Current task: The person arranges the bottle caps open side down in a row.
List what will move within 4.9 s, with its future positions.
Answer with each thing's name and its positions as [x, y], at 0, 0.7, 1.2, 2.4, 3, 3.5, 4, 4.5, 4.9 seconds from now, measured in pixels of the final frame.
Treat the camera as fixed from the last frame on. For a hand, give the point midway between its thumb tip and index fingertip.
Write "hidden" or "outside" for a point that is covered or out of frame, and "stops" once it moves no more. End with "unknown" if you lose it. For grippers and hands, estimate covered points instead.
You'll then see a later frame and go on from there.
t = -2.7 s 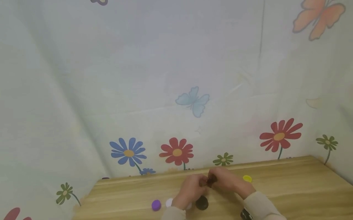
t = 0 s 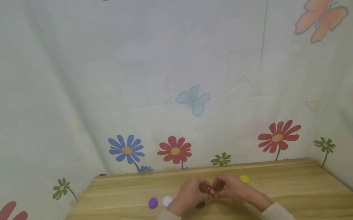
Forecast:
brown bottle cap: [212, 191] [213, 195] [214, 199] stops
orange-yellow bottle cap: hidden hidden [219, 179] [220, 181] [220, 179] [220, 180] [220, 180] [221, 183] [223, 185]
left hand: [208, 191] [209, 195] [209, 198] [214, 183] [213, 178] [213, 180] [212, 180] [215, 183] [216, 183]
right hand: [209, 191] [211, 195] [212, 197] [219, 181] [217, 178] [216, 179] [216, 180] [217, 184] [220, 186]

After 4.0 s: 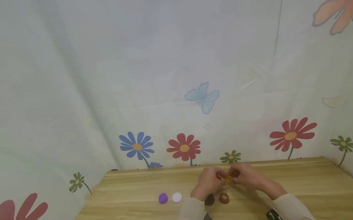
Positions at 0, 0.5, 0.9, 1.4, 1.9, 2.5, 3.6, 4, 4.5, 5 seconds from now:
orange-yellow bottle cap: [229, 178] [230, 181] [232, 183] [233, 186] [234, 188] [236, 192] [237, 193] stops
left hand: [222, 178] [224, 181] [226, 181] [227, 184] [228, 188] [229, 191] [232, 189] [235, 179] stops
right hand: [225, 178] [227, 182] [229, 184] [229, 183] [229, 189] [232, 192] [233, 193] [236, 178] stops

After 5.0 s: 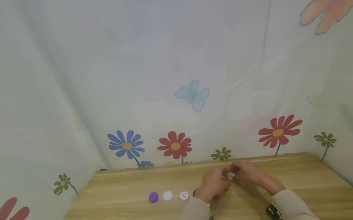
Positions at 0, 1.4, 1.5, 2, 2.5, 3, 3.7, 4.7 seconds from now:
white printed bottle cap: [231, 175] [233, 177] [233, 178] [234, 183] [236, 188] [236, 188] [238, 191] [238, 191]
left hand: [225, 176] [227, 174] [227, 176] [229, 182] [231, 186] [231, 186] [237, 174] [236, 175]
right hand: [226, 175] [228, 173] [229, 176] [230, 183] [233, 187] [234, 186] [240, 171] [239, 174]

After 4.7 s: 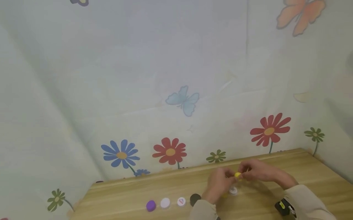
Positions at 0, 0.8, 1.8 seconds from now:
bright yellow bottle cap: [238, 175] [240, 184] [243, 190]
left hand: [232, 177] [235, 183] [239, 191]
right hand: [234, 175] [238, 181] [241, 186]

